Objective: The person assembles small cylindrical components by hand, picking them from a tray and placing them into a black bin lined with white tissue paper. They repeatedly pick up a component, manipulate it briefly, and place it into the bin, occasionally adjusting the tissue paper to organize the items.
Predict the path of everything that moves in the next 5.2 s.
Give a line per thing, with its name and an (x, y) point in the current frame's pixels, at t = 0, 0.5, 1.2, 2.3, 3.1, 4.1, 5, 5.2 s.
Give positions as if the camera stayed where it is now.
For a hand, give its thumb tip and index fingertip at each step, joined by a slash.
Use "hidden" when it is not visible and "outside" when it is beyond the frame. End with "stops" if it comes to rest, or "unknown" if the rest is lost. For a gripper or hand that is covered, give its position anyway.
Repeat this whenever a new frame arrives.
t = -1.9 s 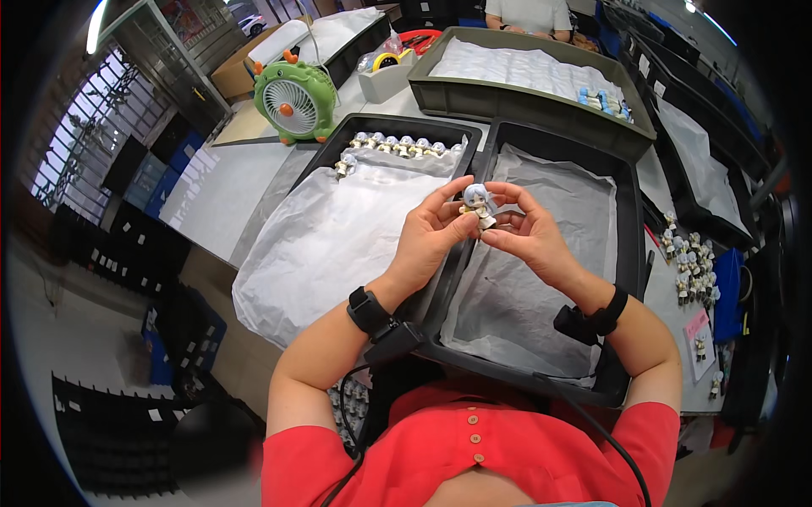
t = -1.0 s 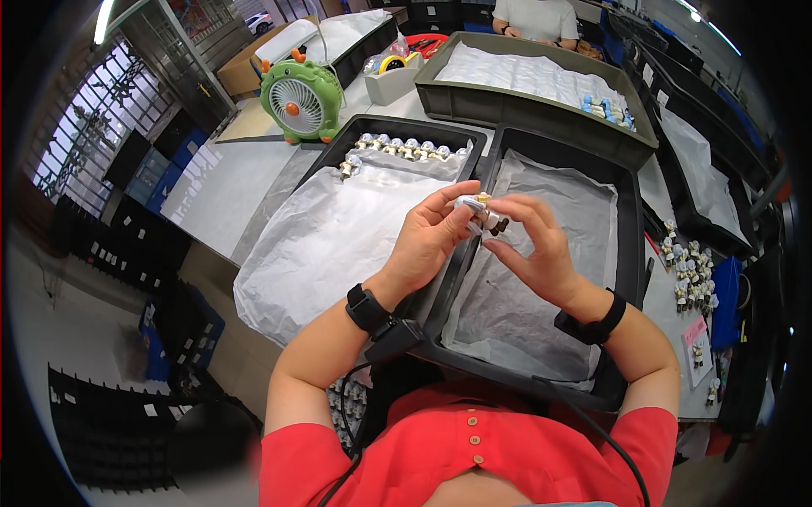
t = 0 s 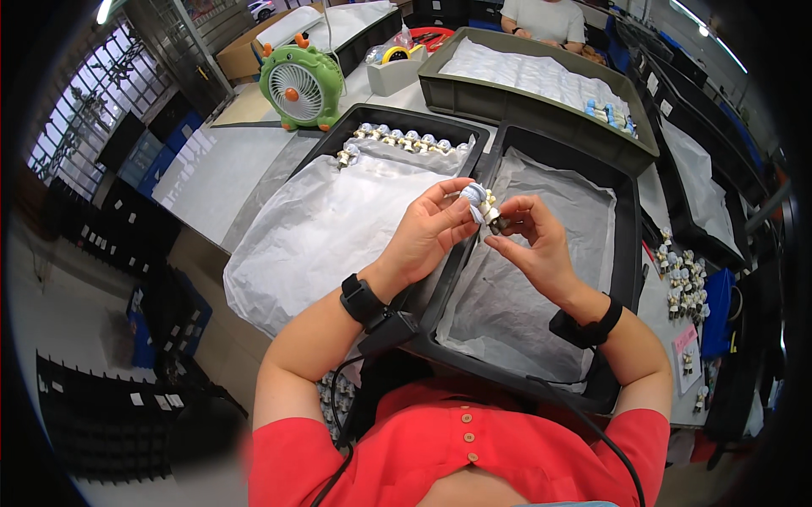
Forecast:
small white-haired figurine: (482, 207) (483, 204) (483, 202) (491, 207) (490, 207) (477, 215) (360, 157) (360, 157)
left hand: (464, 200)/(470, 180) (464, 202)/(472, 179) (461, 198)/(469, 182) (461, 198)/(485, 218) (463, 197)/(475, 221) (480, 213)/(478, 212) (361, 163)/(354, 151) (361, 161)/(355, 151)
right hand: (490, 240)/(502, 210) (496, 231)/(507, 207) (496, 227)/(510, 207) (515, 207)/(514, 194) (512, 211)/(515, 204) (485, 253)/(490, 238) (506, 228)/(508, 222) (506, 234)/(506, 226)

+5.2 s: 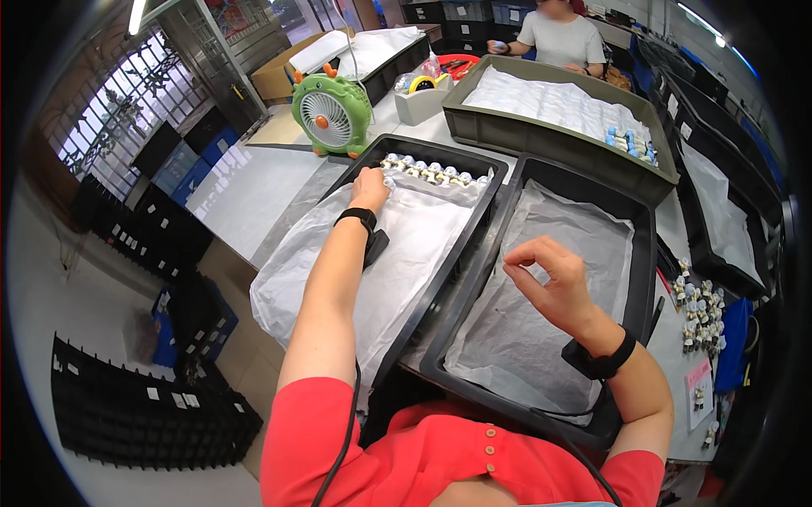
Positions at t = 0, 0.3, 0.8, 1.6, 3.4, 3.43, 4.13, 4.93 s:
thin translucent tissue sheet: (540, 299) (540, 299) (540, 299) (540, 299) (540, 299) (540, 299) (557, 291) (520, 363)
left hand: (387, 189)/(382, 179) (386, 191)/(379, 176) (339, 221)/(341, 201) (377, 344)/(380, 327) (396, 348)/(397, 317) (396, 349)/(397, 317) (399, 350)/(397, 319) (388, 346)/(388, 317)
right hand: (514, 268)/(514, 260) (503, 270)/(505, 263) (517, 246)/(518, 239) (655, 292)/(652, 280) (621, 365)/(625, 354) (621, 367)/(628, 356) (570, 278)/(579, 243) (518, 386)/(497, 354)

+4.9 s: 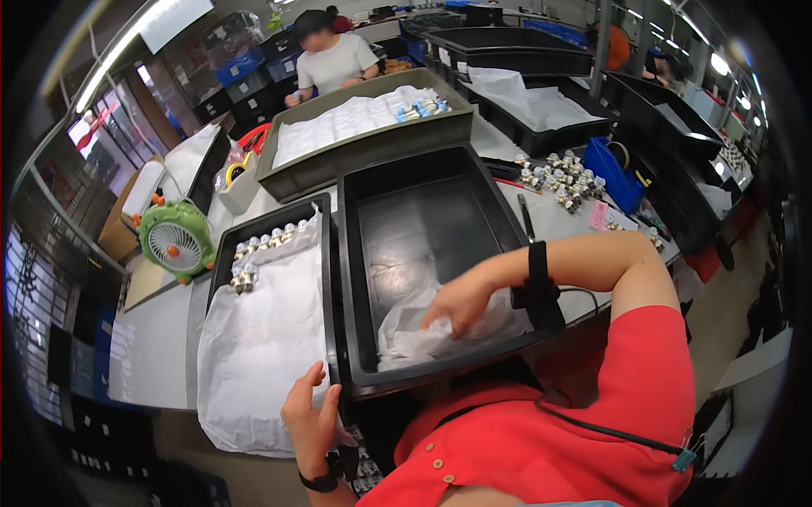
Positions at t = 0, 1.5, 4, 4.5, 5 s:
thin translucent tissue sheet: (444, 323) (623, 140) stops
black tray lined with white tissue: (269, 323) (269, 323) (267, 320) (247, 322) (225, 366)
left hand: (336, 388)/(318, 366) (319, 387)/(312, 376) (220, 391)/(204, 393) (214, 396)/(199, 393) (190, 476)/(199, 475)
right hand: (457, 339)/(422, 332) (506, 283)/(491, 240) outside (296, 247)/(297, 248) (266, 273)/(271, 270)

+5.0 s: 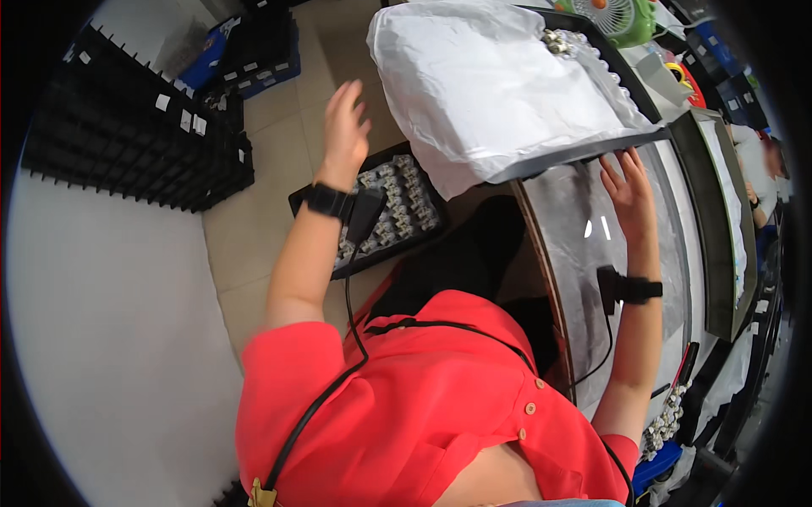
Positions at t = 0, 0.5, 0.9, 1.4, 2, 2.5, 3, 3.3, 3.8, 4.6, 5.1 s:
black tray lined with white tissue: (514, 95) (524, 112) (524, 112) (524, 112) (524, 112) (524, 112) (524, 112) (524, 112) (524, 112) (524, 112) (519, 102)
black tray full of figurines: (374, 209) (371, 220) (372, 225) (367, 214) (347, 240) (483, 368) (571, 365) (586, 356) (611, 258) (633, 260) (633, 260)
left hand: (358, 92)/(357, 90) (362, 263)/(370, 273) (366, 266)/(372, 267) (349, 251)/(350, 256) (308, 295)/(308, 301) (414, 339)/(419, 334) (533, 366)/(528, 366) (503, 372)/(520, 366) (518, 282)/(538, 284) (565, 318)/(583, 320) (489, 180)/(517, 159)
right hand: (629, 161)/(624, 145) (638, 245)/(641, 227) (661, 288)/(662, 268) (549, 289)/(541, 266) (408, 237)/(408, 199) (550, 383)/(577, 346) (566, 436)/(592, 421) (607, 403)/(626, 384) (677, 294)/(689, 276) (587, 281)/(595, 257) (569, 269)/(587, 241)

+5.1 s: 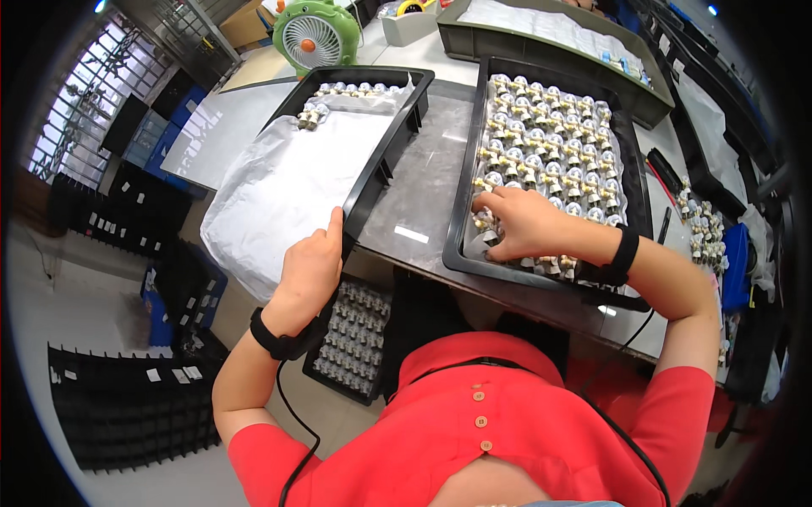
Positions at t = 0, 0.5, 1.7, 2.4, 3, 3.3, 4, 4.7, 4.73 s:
small white-haired figurine: (485, 224) (497, 202) (494, 123) (492, 132) (492, 130) (500, 134) (499, 143) stops
left hand: (334, 251)/(335, 209) (425, 216)/(427, 161) (490, 129)/(480, 107) (482, 134)/(474, 121) (499, 141)/(484, 113) (497, 145)/(492, 113) (493, 140)/(494, 127) (490, 136)/(492, 115) (491, 137)/(493, 114)
right hand: (495, 251)/(481, 208) (513, 242)/(486, 185) (500, 160)/(509, 101) (500, 162)/(509, 108) (502, 162)/(501, 123) (514, 143)/(508, 112) (512, 146)/(503, 131) (499, 173)/(498, 122) (499, 172)/(499, 122)

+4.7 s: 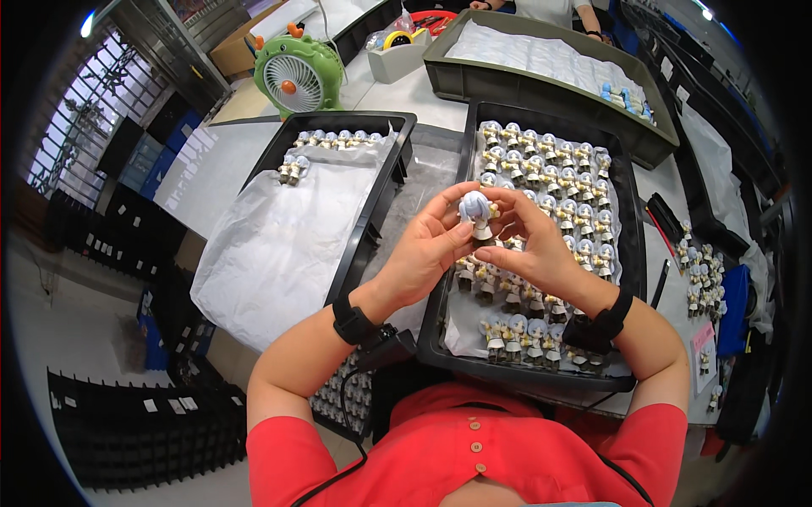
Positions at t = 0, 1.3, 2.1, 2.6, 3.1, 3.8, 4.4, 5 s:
small white-haired figurine: (478, 217) (481, 222) (468, 216) (311, 139) (317, 163) (311, 168) (309, 184) (309, 184)
small white-haired figurine: hidden hidden hidden hidden hidden (491, 275) (485, 273) (503, 126)
left hand: (472, 221)/(477, 186) (464, 219)/(478, 190) (474, 215)/(466, 189) (321, 149)/(311, 133) (319, 168)/(312, 157) (312, 160)/(302, 145) (491, 231)/(493, 202) (572, 309)/(574, 260)
right hand: (481, 254)/(483, 195) (499, 213)/(487, 212) (486, 249)/(497, 222) (501, 221)/(498, 207) (504, 219)/(501, 210) (488, 279)/(486, 241) (490, 298)/(474, 238) (499, 149)/(515, 80)

